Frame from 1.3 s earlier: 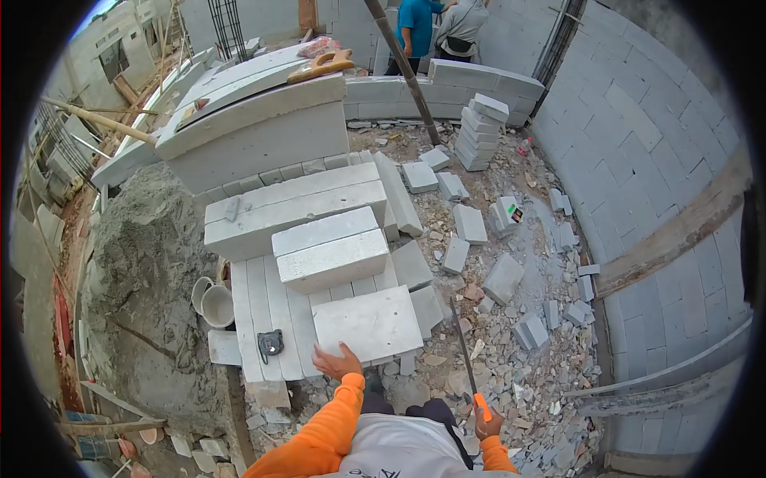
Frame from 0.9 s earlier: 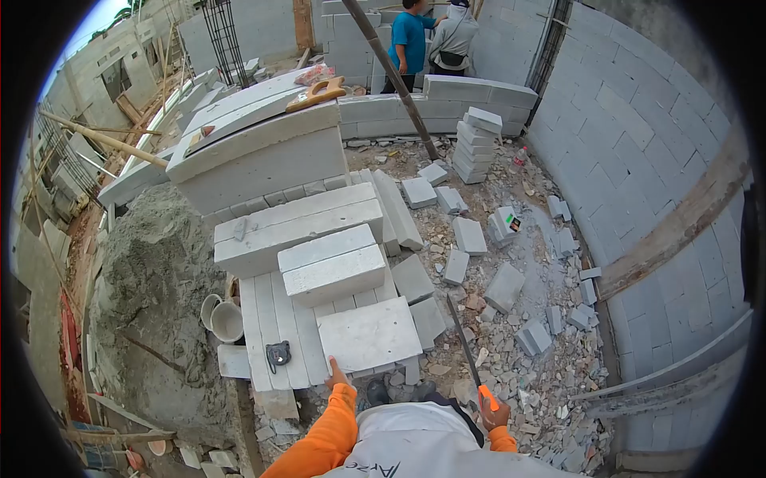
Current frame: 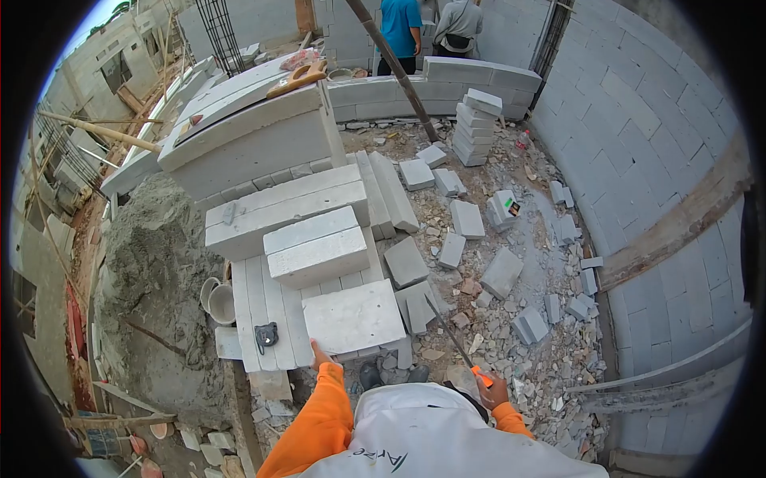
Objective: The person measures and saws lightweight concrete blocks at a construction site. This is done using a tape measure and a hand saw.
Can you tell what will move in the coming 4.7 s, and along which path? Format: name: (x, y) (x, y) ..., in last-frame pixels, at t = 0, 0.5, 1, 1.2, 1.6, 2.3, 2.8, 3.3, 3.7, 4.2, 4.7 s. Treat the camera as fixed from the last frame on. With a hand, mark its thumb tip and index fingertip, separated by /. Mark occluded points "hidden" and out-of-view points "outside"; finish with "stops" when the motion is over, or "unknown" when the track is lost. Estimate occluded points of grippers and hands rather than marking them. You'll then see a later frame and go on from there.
white concrete block: (353, 319) (352, 311) (337, 279) (337, 276) (337, 277) (334, 286) (326, 283) stops
hand saw with orange handle: (462, 349) (473, 357) (475, 353) (477, 362) (480, 385) (473, 430) (478, 428) (481, 407) (483, 397) (478, 295) (314, 236)
left hand: (310, 339)/(317, 347) (301, 323)/(310, 334) (321, 288)/(289, 296) (357, 291)/(330, 261) (351, 293)/(331, 262) (334, 301)/(325, 271) (329, 303)/(316, 273) (289, 350)/(347, 361) (292, 371)/(355, 380) (276, 393)/(343, 393) (246, 419)/(306, 402)
right hand: (478, 379)/(479, 374) (484, 388)/(485, 385) (485, 386)/(486, 382) (486, 393)/(486, 391) (484, 413)/(485, 412) (471, 446)/(470, 447) (475, 443)/(475, 444) (477, 429)/(480, 429) (477, 423)/(480, 423) (473, 369)/(486, 358) (384, 296)/(383, 282)

